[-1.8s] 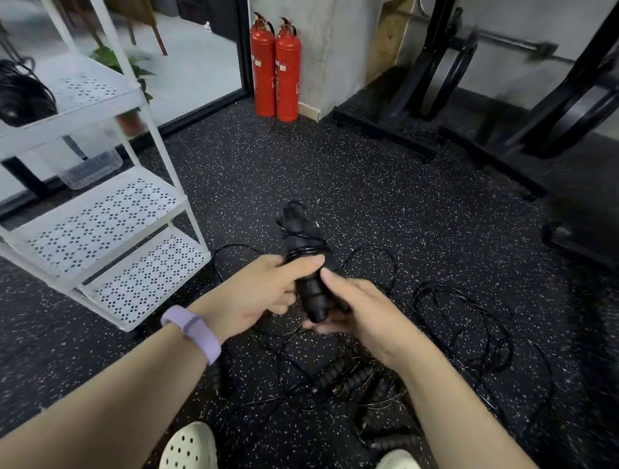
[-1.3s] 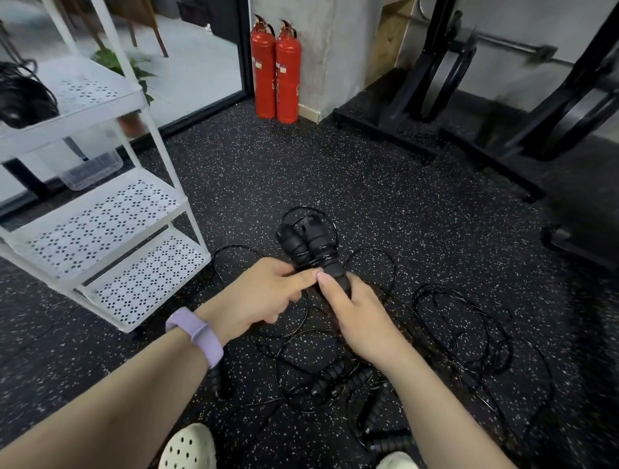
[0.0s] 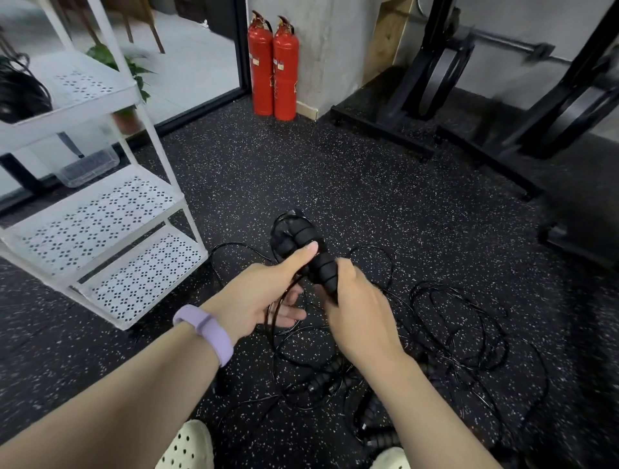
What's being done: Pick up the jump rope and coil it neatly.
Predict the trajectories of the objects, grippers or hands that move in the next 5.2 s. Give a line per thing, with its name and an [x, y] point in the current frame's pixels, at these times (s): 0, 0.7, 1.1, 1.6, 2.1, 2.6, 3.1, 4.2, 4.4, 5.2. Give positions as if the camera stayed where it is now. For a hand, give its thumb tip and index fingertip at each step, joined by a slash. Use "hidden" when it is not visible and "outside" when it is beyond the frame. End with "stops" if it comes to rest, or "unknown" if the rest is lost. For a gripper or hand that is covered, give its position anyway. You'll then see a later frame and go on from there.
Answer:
black jump rope: [306, 251] [303, 250] [309, 238] [303, 250] [308, 244] [294, 256] [306, 248] [313, 248] [319, 246] [299, 256]
left hand: [315, 242]/[307, 287] [326, 253]/[319, 278] [328, 244]/[306, 282] [316, 254]/[313, 272] [314, 252]/[309, 278] [311, 235]/[301, 271] [321, 250]/[310, 271] [321, 244]/[311, 283] [326, 249]/[324, 277] [307, 243]/[288, 281]
right hand: [319, 286]/[330, 270] [330, 251]/[286, 287] [321, 261]/[327, 268] [348, 244]/[297, 279] [336, 249]/[312, 265] [299, 289]/[321, 263] [333, 254]/[297, 277] [347, 245]/[293, 277] [341, 252]/[295, 275] [286, 294]/[322, 265]

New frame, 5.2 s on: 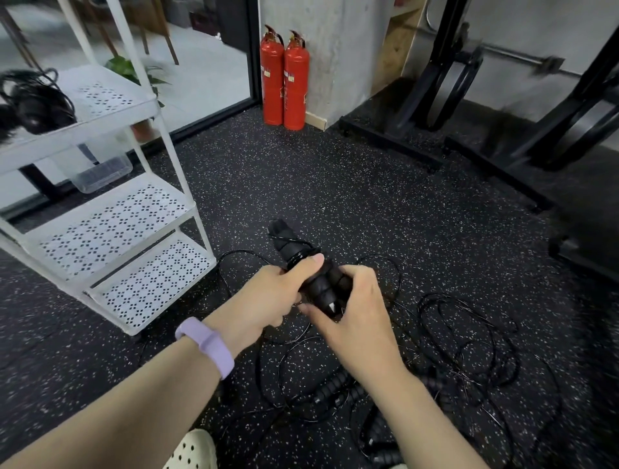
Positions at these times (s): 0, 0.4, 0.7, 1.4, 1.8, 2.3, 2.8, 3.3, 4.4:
black jump rope: [311, 268] [333, 269] [339, 260] [325, 261] [337, 257] [324, 252] [308, 268] [331, 260] [335, 277]
left hand: [320, 255]/[300, 292] [337, 270]/[320, 298] [334, 267]/[322, 299] [337, 259]/[323, 292] [335, 259]/[322, 292] [328, 256]/[332, 278] [319, 248]/[304, 283] [330, 250]/[323, 282] [338, 282]/[328, 300]
right hand: [298, 305]/[334, 278] [354, 269]/[310, 299] [356, 262]/[333, 270] [348, 262]/[330, 270] [364, 260]/[327, 266] [340, 272]/[349, 248] [303, 305]/[345, 240] [349, 267]/[334, 279] [340, 269]/[330, 274]

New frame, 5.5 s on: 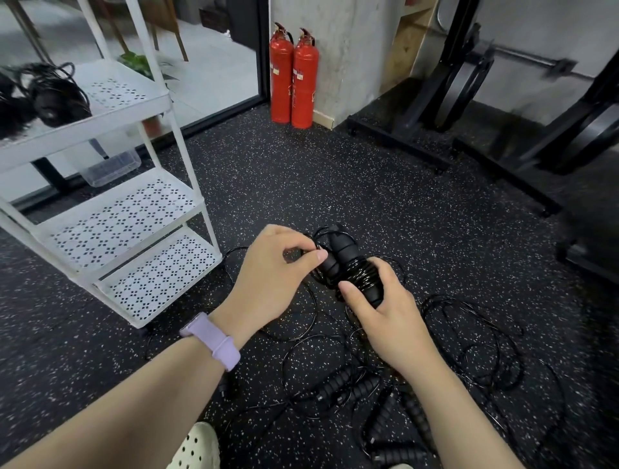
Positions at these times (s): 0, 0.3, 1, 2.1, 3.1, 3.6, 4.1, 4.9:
black jump rope: [352, 271] [355, 272] [355, 271] [352, 271] [361, 273] [338, 286] [346, 284] [380, 272]
left hand: [325, 252]/[324, 252] [318, 242]/[303, 230] [317, 246]/[320, 241] [315, 263]/[318, 271] [299, 253]/[293, 269] [285, 250]/[298, 256] [297, 254]/[314, 261] [324, 286]/[334, 284]
right hand: [343, 283]/[355, 265] [358, 277]/[353, 270] [359, 274]/[350, 266] [359, 274]/[354, 263] [376, 261]/[344, 260] [352, 271]/[322, 283] [351, 274]/[327, 284] [368, 267]/[376, 263]

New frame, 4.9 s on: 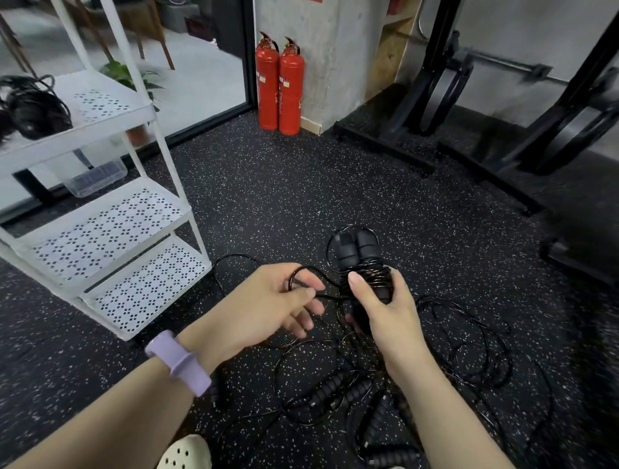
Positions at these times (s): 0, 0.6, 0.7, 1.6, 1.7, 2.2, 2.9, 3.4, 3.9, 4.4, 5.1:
black jump rope: [364, 276] [343, 283] [344, 283] [346, 285] [344, 282] [350, 277] [344, 280] [346, 288] [341, 293] [335, 299] [342, 303]
left hand: [309, 292]/[319, 289] [314, 277]/[318, 270] [318, 276]/[318, 264] [316, 259]/[331, 254] [306, 248]/[319, 242] [298, 239]/[301, 227] [333, 273]/[328, 252] [328, 283]/[326, 269] [324, 299]/[332, 278] [324, 299]/[337, 279] [342, 288]/[337, 281]
right hand: [351, 272]/[360, 267] [325, 296]/[343, 276] [326, 297]/[343, 277] [339, 291]/[337, 279] [341, 281]/[338, 273] [352, 272]/[341, 267] [339, 286]/[343, 264] [343, 295]/[342, 268] [335, 302]/[336, 280] [334, 300]/[328, 285] [338, 294]/[333, 296]

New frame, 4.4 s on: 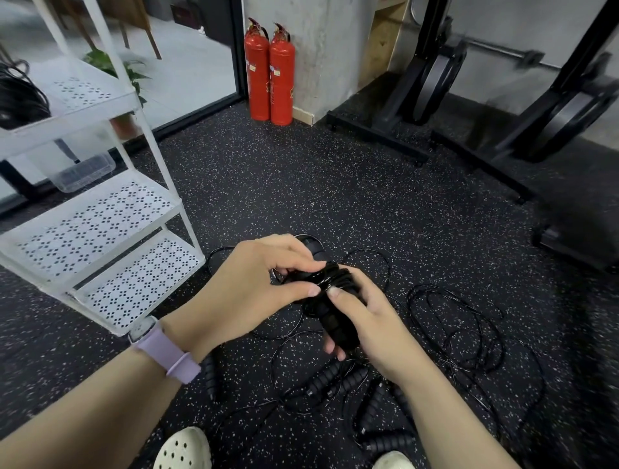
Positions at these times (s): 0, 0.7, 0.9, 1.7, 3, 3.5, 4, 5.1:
black jump rope: [328, 287] [335, 291] [336, 293] [340, 283] [348, 284] [336, 283] [341, 287] [335, 309]
left hand: [317, 288]/[330, 267] [335, 276]/[330, 270] [328, 276]/[322, 280] [319, 282]/[322, 275] [339, 279]/[346, 259] [324, 274]/[335, 267] [337, 291]/[343, 279] [314, 293]/[318, 308]
right hand: [327, 289]/[321, 274] [331, 283]/[326, 286] [327, 283]/[327, 283] [332, 276]/[342, 264] [345, 269]/[343, 274] [336, 272]/[334, 271] [340, 274]/[337, 279] [327, 289]/[327, 296]

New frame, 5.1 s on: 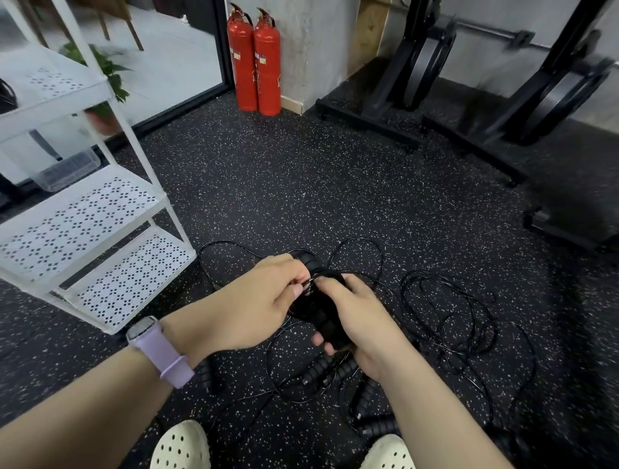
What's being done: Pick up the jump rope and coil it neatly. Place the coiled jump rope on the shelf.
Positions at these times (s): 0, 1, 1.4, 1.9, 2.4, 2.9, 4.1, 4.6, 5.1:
black jump rope: [320, 297] [326, 295] [316, 289] [316, 273] [298, 274] [215, 233] [42, 220] [46, 234] [50, 242]
left hand: [299, 281]/[301, 296] [328, 295]/[305, 295] [304, 248]/[291, 266] [283, 231]/[297, 250] [287, 253]/[287, 249] [192, 216]/[203, 218] [5, 205]/[21, 221] [10, 230]/[14, 237] [25, 244]/[27, 246]
right hand: [312, 277]/[313, 284] [319, 269]/[315, 284] [323, 255]/[312, 274] [337, 243]/[298, 267] [327, 238]/[295, 255] [287, 228]/[256, 246] [113, 227]/[104, 247] [73, 230]/[61, 230] [78, 263]/[74, 245]

